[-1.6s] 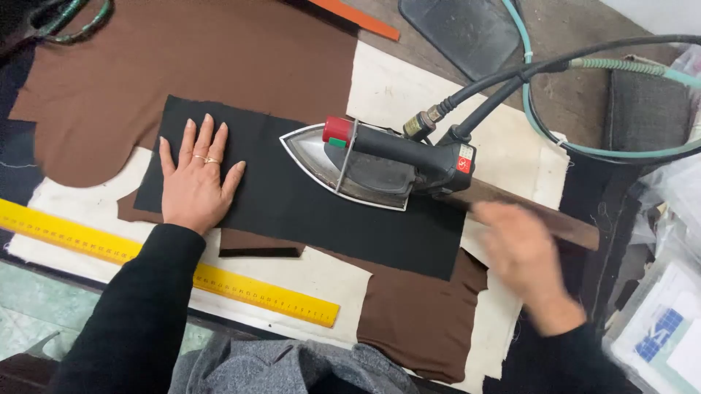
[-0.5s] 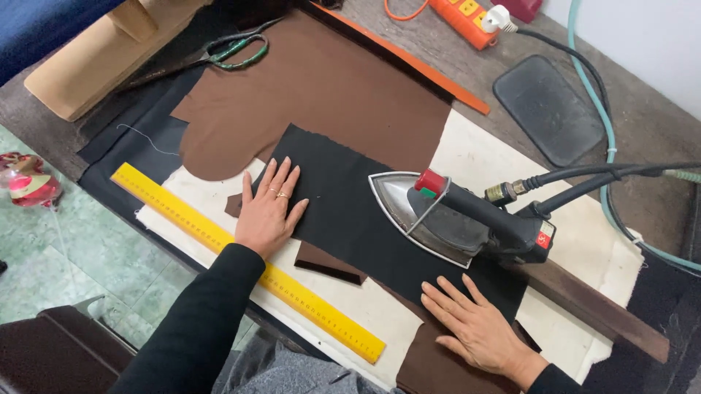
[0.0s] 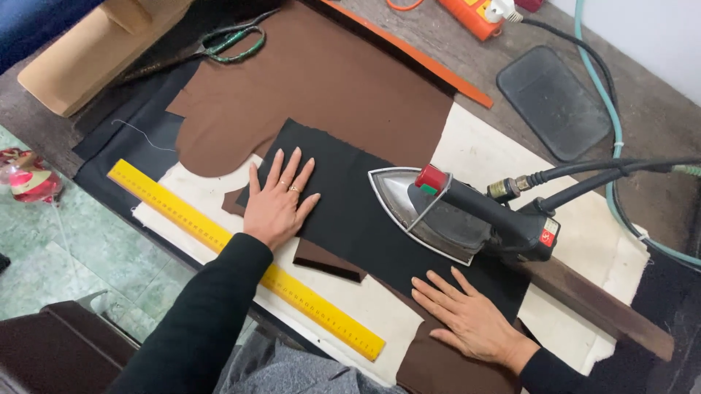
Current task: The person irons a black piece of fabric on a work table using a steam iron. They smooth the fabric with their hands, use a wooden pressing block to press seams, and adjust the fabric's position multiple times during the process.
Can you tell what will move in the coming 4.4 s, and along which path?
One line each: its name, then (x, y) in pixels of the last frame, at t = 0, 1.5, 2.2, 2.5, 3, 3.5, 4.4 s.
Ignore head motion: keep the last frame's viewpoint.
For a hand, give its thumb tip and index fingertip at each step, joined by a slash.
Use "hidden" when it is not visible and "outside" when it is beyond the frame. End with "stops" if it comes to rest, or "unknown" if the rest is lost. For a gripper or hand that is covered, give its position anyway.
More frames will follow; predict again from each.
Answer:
left hand: (319, 196)/(313, 158) (307, 188)/(297, 157) stops
right hand: (426, 334)/(412, 292) (448, 337)/(432, 297) stops

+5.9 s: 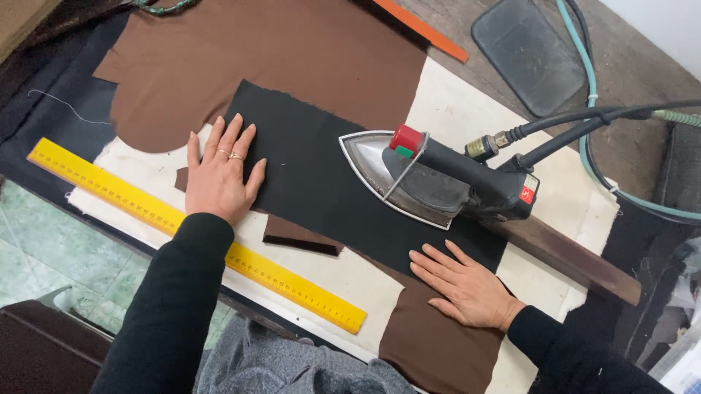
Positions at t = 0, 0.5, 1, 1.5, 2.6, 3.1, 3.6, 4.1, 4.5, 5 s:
right hand: (427, 303)/(410, 264) (427, 302)/(411, 264) (429, 304)/(412, 267) (539, 252)/(558, 223) (394, 158)/(431, 168) (402, 156)/(434, 166) (399, 156)/(432, 168) (398, 156)/(433, 167) (396, 161)/(430, 170) (397, 170)/(426, 168)

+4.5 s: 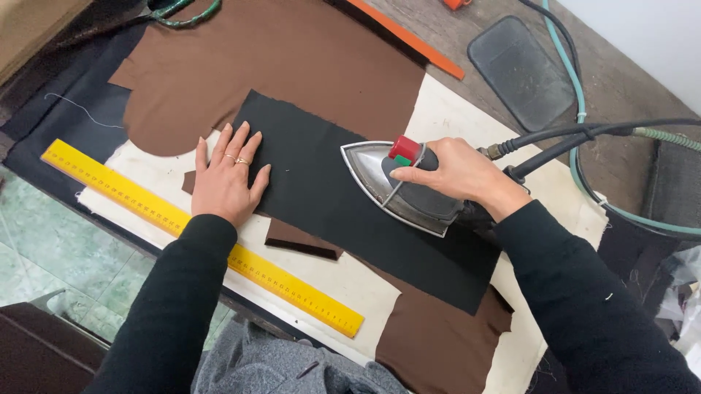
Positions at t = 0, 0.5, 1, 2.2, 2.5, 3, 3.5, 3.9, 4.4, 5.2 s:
right hand: (395, 169)/(426, 178) (395, 178)/(422, 177) (395, 172)/(423, 177) (413, 174)/(423, 174) stops

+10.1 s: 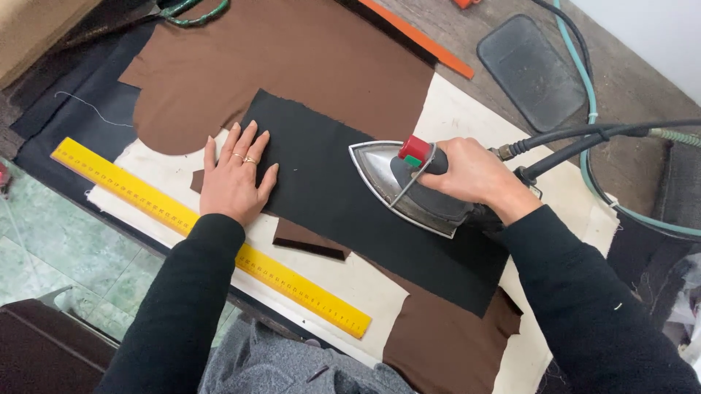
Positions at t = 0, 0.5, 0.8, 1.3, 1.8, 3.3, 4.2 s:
steam iron: (438, 189) (437, 189) (437, 188) (438, 189) (439, 190) (411, 236) (411, 236)
right hand: (420, 177)/(430, 177) (422, 177)/(433, 176) (422, 174)/(432, 177) (420, 171)/(432, 174) (421, 175)/(434, 178) (394, 238)/(402, 227) (544, 278)/(567, 244)

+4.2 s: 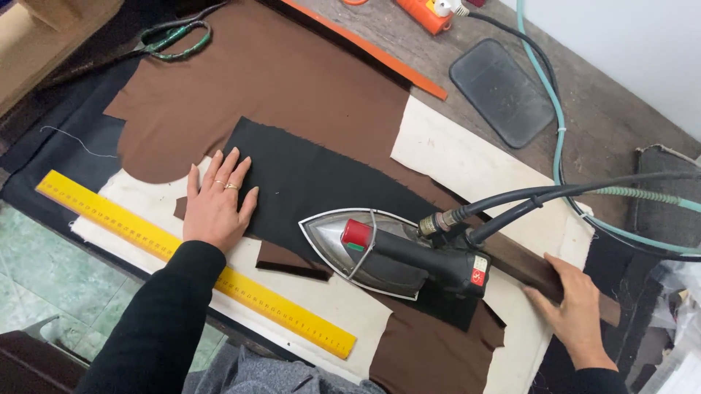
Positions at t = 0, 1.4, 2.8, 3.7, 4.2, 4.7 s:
wooden pressing block: (526, 266) (425, 209) stops
right hand: (526, 290)/(546, 256) (455, 232)/(447, 207) (442, 228)/(441, 205) (439, 228)/(440, 206) (442, 222)/(440, 203) (445, 222)/(442, 202)

